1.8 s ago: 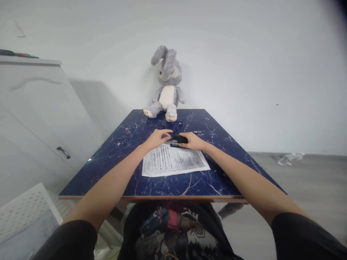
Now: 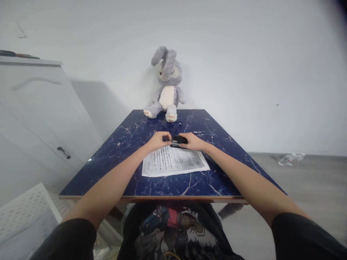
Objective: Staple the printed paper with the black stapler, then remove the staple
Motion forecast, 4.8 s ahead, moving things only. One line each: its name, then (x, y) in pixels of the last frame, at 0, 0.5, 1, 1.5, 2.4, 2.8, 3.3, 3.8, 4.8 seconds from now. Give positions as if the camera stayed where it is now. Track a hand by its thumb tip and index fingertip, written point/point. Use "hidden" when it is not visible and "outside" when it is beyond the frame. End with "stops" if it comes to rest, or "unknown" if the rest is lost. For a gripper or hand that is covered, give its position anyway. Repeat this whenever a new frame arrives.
black stapler: (179, 141) (179, 141) (179, 141) (179, 141) (179, 142) (178, 143) (215, 139) (193, 136) (180, 138)
printed paper: (174, 160) (174, 160) (174, 160) (174, 160) (174, 160) (174, 160) (222, 157) (203, 150) (170, 153)
left hand: (171, 143)/(171, 142) (172, 143)/(171, 141) (172, 143)/(171, 142) (172, 143)/(172, 142) (168, 143)/(170, 140) (170, 142)/(171, 140) (168, 134)/(169, 138) (166, 134)/(167, 138) (148, 129)/(151, 129)
right hand: (179, 145)/(179, 142) (180, 145)/(179, 142) (180, 145)/(179, 142) (180, 145)/(179, 142) (178, 146)/(179, 143) (178, 147)/(178, 145) (218, 140)/(212, 140) (200, 136)/(191, 132) (183, 141)/(180, 135)

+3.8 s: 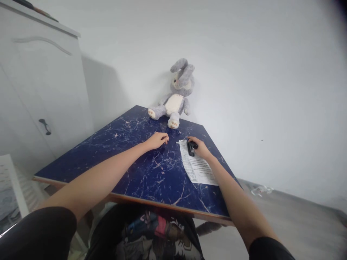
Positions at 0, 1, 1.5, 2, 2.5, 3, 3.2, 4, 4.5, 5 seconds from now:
black stapler: (192, 147) (179, 146) (182, 151) (184, 152) (201, 147) (201, 154) (198, 154) (201, 154) (203, 155) (183, 147)
printed paper: (199, 164) (168, 159) (168, 159) (172, 162) (169, 157) (166, 155) (167, 156) (169, 159) (172, 159) (172, 160)
left hand: (169, 139)/(168, 143) (152, 128)/(154, 130) (152, 137)/(157, 138) (168, 145)/(172, 144) (165, 144)/(168, 143) (164, 141)/(166, 140) (164, 141)/(166, 140) (166, 145)/(169, 143) (172, 154)/(174, 149) (171, 139)/(172, 143)
right hand: (198, 150)/(191, 143) (181, 149)/(180, 143) (184, 156)/(184, 154) (181, 155)/(184, 153) (198, 146)/(199, 145) (197, 160)/(196, 156) (195, 160)/(193, 157) (182, 147)/(183, 151) (202, 160)/(201, 157) (180, 147)/(184, 149)

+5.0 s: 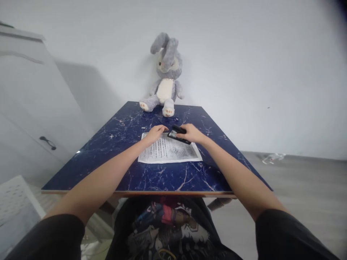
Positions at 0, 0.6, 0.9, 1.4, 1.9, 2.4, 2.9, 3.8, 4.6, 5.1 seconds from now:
black stapler: (179, 134) (175, 139) (174, 140) (172, 134) (176, 129) (175, 139) (175, 139) (176, 139) stops
left hand: (166, 128)/(169, 132) (163, 121)/(167, 131) (160, 119)/(166, 130) (157, 118)/(163, 126) (154, 124)/(154, 122) (171, 126)/(170, 121) (173, 129)/(173, 124) (155, 125)/(157, 125) (167, 137)/(167, 139) (167, 138)/(166, 140)
right hand: (176, 135)/(181, 135) (183, 142)/(174, 138) (181, 142)/(173, 138) (179, 137)/(167, 133) (178, 135)/(176, 131) (173, 137)/(170, 125) (176, 129)/(174, 129) (176, 134)/(174, 131) (175, 140)/(178, 138) (175, 140)/(178, 138)

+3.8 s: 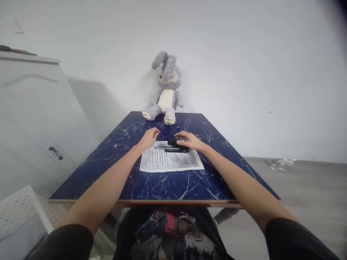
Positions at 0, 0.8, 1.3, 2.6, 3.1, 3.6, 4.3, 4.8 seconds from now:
black stapler: (177, 147) (178, 144) (178, 144) (178, 144) (179, 144) (176, 146) (203, 152) (201, 140)
printed paper: (171, 157) (171, 157) (171, 157) (171, 157) (171, 157) (171, 157) (200, 165) (204, 149)
small strip of staples: hidden (166, 143) (166, 143) (165, 142) (159, 142) (163, 143) (161, 139) (161, 138)
left hand: (157, 133)/(159, 133) (168, 145)/(168, 147) (168, 146)/(168, 147) (170, 146)/(171, 142) (164, 147)/(164, 146) (169, 148)/(170, 143) (166, 142)/(166, 142) (166, 141)/(166, 141)
right hand: (177, 142)/(175, 138) (176, 148)/(179, 146) (176, 148)/(179, 146) (176, 148)/(179, 146) (176, 148)/(179, 145) (172, 150)/(175, 147) (208, 154)/(201, 153) (205, 141)/(196, 136)

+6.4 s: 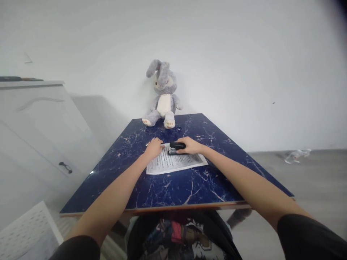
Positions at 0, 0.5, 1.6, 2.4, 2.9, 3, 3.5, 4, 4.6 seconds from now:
black stapler: (177, 148) (205, 138) (195, 144) (203, 141) (202, 137) (203, 128) (176, 148) (177, 148) (173, 143)
printed paper: (175, 159) (170, 153) (172, 158) stops
left hand: (163, 145)/(163, 144) (159, 142)/(161, 141) (163, 144)/(166, 144) (164, 145)/(168, 144) (168, 148)/(171, 147) (168, 148)/(171, 147) (163, 137)/(169, 141) (161, 136)/(167, 141) (162, 140)/(166, 138)
right hand: (177, 151)/(177, 147) (204, 141)/(203, 139) (188, 142)/(187, 144) (181, 145)/(183, 146) (200, 140)/(202, 138) (199, 131)/(203, 130) (176, 151)/(175, 148) (180, 152)/(174, 147) (179, 145)/(172, 144)

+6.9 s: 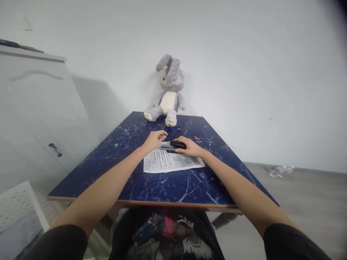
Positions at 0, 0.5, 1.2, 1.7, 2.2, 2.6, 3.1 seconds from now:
small strip of staples: hidden hidden (165, 142) (165, 143) (165, 143) (162, 142) (153, 130)
left hand: (166, 138)/(168, 136) (166, 139)/(170, 139) (167, 147)/(170, 144) (168, 149)/(170, 146) (167, 150)/(168, 148) (166, 148)/(167, 145) (159, 132)/(158, 131)
right hand: (176, 149)/(173, 141) (176, 151)/(174, 145) (176, 151)/(174, 145) (177, 151)/(174, 145) (176, 151)/(175, 145) (177, 151)/(180, 148) (177, 156)/(175, 151)

